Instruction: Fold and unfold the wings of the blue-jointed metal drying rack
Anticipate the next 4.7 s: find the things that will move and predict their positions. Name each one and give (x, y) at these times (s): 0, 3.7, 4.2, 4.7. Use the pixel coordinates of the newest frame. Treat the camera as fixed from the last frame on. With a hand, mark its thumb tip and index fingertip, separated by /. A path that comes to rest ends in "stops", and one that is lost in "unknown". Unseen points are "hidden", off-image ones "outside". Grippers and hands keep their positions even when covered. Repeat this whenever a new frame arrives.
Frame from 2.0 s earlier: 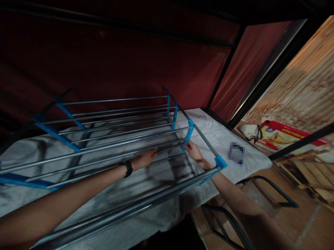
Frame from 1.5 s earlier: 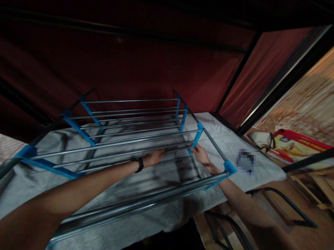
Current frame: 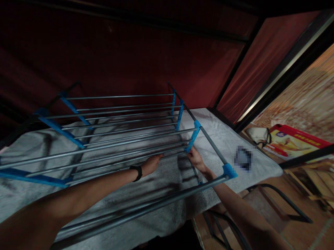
metal drying rack with blue joints: (128, 142) (140, 151) (140, 151) (143, 151)

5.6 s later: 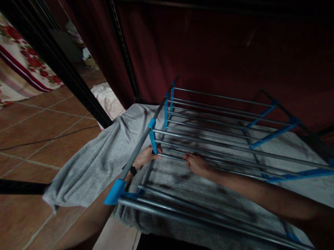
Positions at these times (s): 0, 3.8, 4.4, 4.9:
left hand: (161, 158)/(161, 155) (164, 158)/(161, 150) (164, 157)/(163, 149) (164, 155)/(161, 147)

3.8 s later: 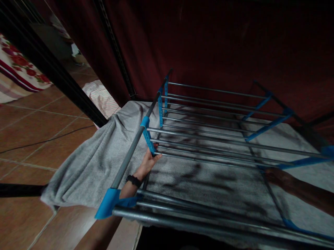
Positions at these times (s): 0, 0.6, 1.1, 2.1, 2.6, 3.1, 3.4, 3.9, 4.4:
left hand: (161, 154)/(159, 147) (162, 153)/(160, 146) (161, 152)/(158, 143) (155, 150)/(157, 144) stops

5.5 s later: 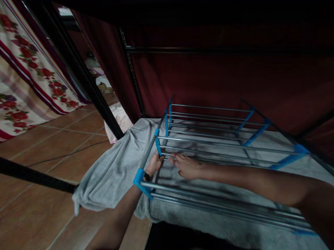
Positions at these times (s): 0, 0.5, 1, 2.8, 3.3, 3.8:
metal drying rack with blue joints: (206, 149) (202, 148) (203, 147) (212, 153) (212, 155) (214, 156)
right hand: (180, 173)/(169, 161) outside/(322, 150) (295, 169)/(284, 167) (294, 176)/(283, 177) unknown

